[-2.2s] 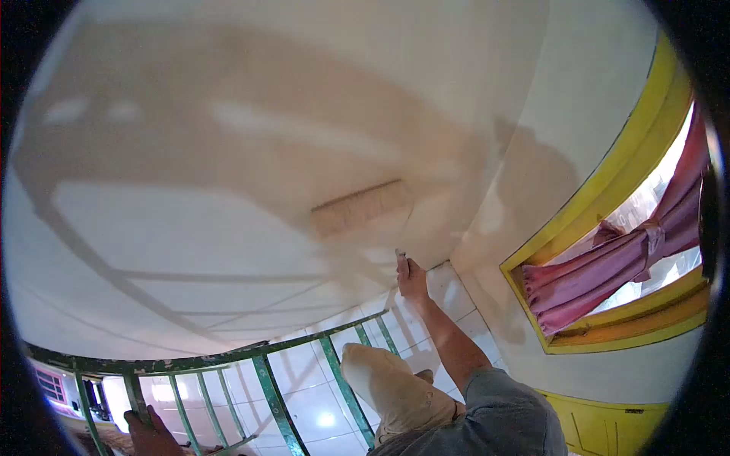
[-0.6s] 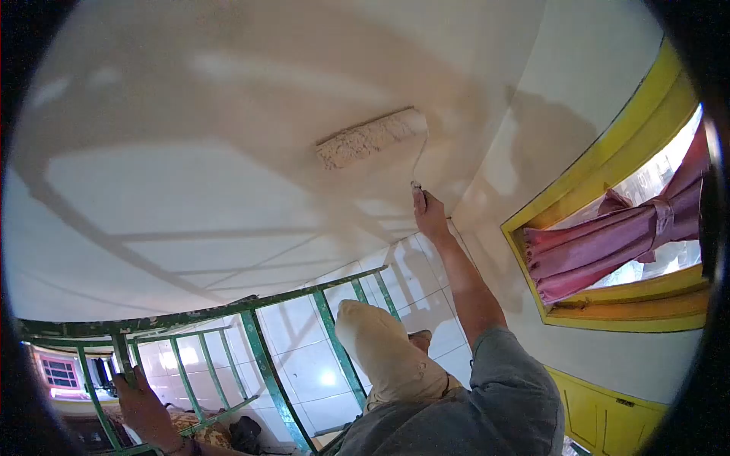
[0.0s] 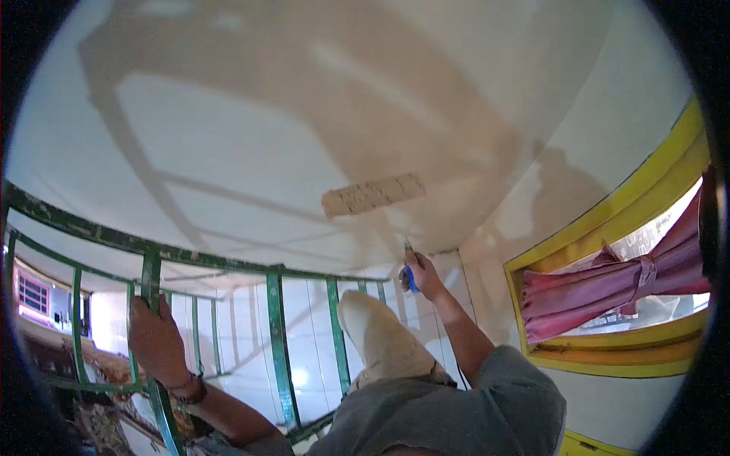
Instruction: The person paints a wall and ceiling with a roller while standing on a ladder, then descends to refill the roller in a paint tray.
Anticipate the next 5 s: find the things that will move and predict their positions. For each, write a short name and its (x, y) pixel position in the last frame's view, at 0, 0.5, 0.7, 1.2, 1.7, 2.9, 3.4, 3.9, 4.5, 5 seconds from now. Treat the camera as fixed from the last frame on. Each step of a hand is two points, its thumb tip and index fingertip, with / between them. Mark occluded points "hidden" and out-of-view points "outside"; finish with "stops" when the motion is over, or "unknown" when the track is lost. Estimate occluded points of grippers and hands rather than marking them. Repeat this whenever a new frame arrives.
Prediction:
paint roller with blue handle: (373, 195) (364, 188) (349, 152) (353, 196) (352, 202) (304, 33) (313, 70) (324, 169) (260, 32) (266, 68)
left hand: (158, 301)/(141, 308) (159, 294)/(144, 305) (158, 295)/(143, 304) (159, 296)/(142, 304) (156, 298)/(137, 303) (158, 304)/(143, 311) (158, 305)/(145, 311) (157, 300)/(144, 309) (158, 303)/(142, 307) (167, 261)/(158, 265)
right hand: (412, 249)/(405, 267) (387, 232)/(385, 249) (381, 211)/(380, 229) (373, 239)/(372, 254) (375, 241)/(374, 258) (354, 123)/(355, 156) (359, 148)/(362, 172) (350, 217)/(349, 231) (315, 110)/(314, 141) (317, 148)/(313, 179)

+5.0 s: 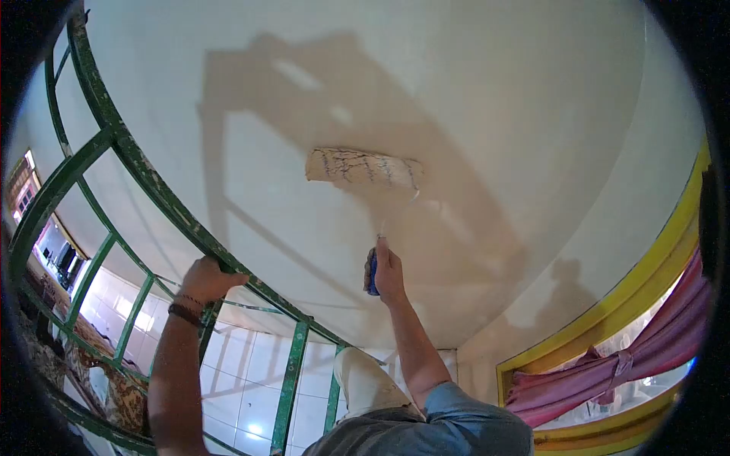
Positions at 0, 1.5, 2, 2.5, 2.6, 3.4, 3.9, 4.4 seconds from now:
paint roller with blue handle: (364, 169) (372, 129) (373, 89) outside outside outside outside outside
left hand: (243, 277)/(227, 276) (239, 291)/(227, 295) (235, 303)/(228, 300) (228, 283)/(241, 290) (229, 292)/(238, 298) (224, 293)/(209, 294) (245, 308)/(234, 310) (251, 305)/(254, 308)
right hand: (385, 238)/(373, 258) (392, 198)/(383, 225) (393, 154)/(384, 180) (401, 27)/(389, 52) (400, 42)/(389, 67) outside outside outside

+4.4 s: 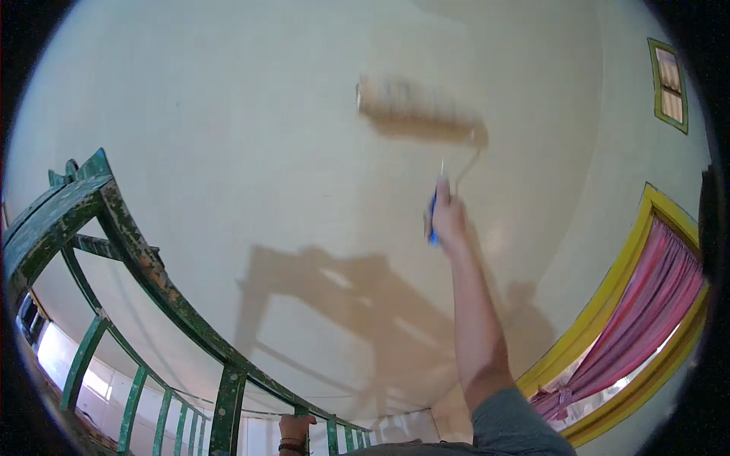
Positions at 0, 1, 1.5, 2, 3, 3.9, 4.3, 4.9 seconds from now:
paint roller with blue handle: (416, 108) (413, 116) (487, 29) (466, 123) (422, 250) (412, 271) (384, 50) outside
right hand: (440, 180)/(435, 210) (433, 186)/(424, 217) (507, 100)/(494, 129) unknown

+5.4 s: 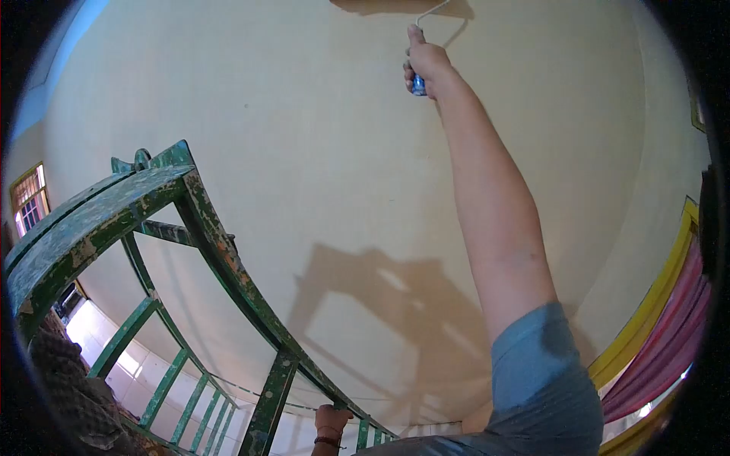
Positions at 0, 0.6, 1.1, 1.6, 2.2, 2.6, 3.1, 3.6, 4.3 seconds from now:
paint roller with blue handle: (419, 80) outside (390, 46) (427, 64) (417, 32) (406, 208) (398, 215) (389, 201) (358, 164)
left hand: (350, 414)/(340, 413) (351, 413)/(337, 415) (351, 412)/(338, 413) (350, 414)/(340, 413) (351, 412)/(339, 414) (347, 404)/(336, 407) (415, 306)/(414, 308) (414, 275)/(408, 291) (386, 240)/(381, 258)
right hand: (409, 30)/(406, 58) (406, 38)/(400, 71) (426, 123)/(417, 158) (451, 125)/(448, 156) (445, 94)/(438, 126) (423, 269)/(419, 290) (419, 284)/(405, 298) (437, 324)/(429, 330) (434, 399)/(434, 401)

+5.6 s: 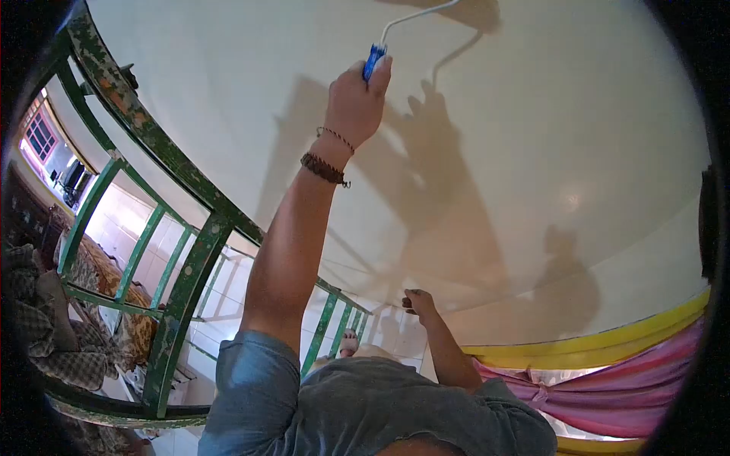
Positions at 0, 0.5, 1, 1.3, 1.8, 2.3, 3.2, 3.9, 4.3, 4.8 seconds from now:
paint roller with blue handle: (378, 52) (352, 133) (349, 185) (349, 162) (367, 204) (402, 136) (403, 69) (368, 192) (377, 209) (367, 170)
left hand: (385, 76)/(372, 97) (364, 213)/(355, 223) (360, 244)/(353, 253) (363, 232)/(354, 240) (379, 273)/(368, 279) (417, 215)/(407, 220) (414, 169)/(403, 172) (372, 258)/(365, 257) (288, 310)/(277, 310) (282, 340)/(266, 349)
right hand: (406, 290)/(405, 295) (419, 303)/(418, 307) (422, 307)/(421, 311) (430, 313)/(428, 315) (424, 311)/(423, 314) (428, 321)/(428, 322) (422, 309)/(421, 312) (369, 266)/(363, 260) (380, 267)/(373, 277) (368, 236)/(361, 242)

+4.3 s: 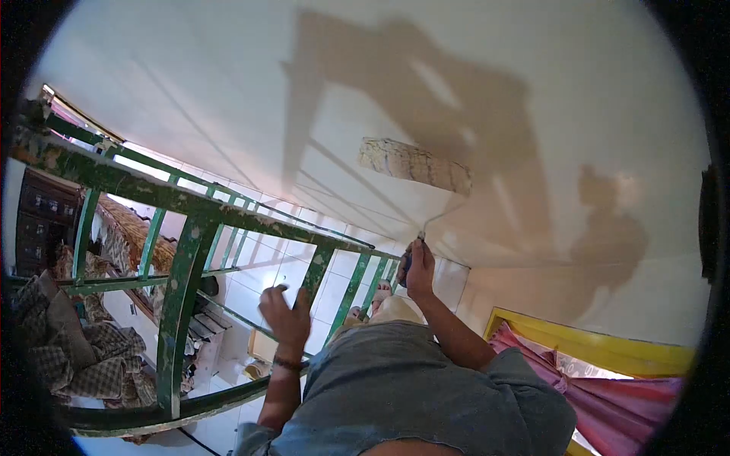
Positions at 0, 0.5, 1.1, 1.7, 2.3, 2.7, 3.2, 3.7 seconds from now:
paint roller with blue handle: (414, 166) (401, 120) (392, 130) (394, 163) (373, 139) (382, 189) (367, 139) (368, 168)
left hand: (305, 291)/(292, 291) (302, 318)/(285, 326) (310, 320)/(285, 322) (307, 318)/(284, 321) (300, 320)/(282, 319) (309, 313)/(286, 316) (310, 315)/(287, 317) (301, 314)/(281, 319)
right hand: (415, 239)/(406, 250) (402, 204)/(394, 208) (394, 184)/(388, 194) (383, 179)/(379, 188) (383, 198)/(381, 202) (389, 226)/(387, 233) (377, 190)/(376, 195) (381, 209)/(381, 212)

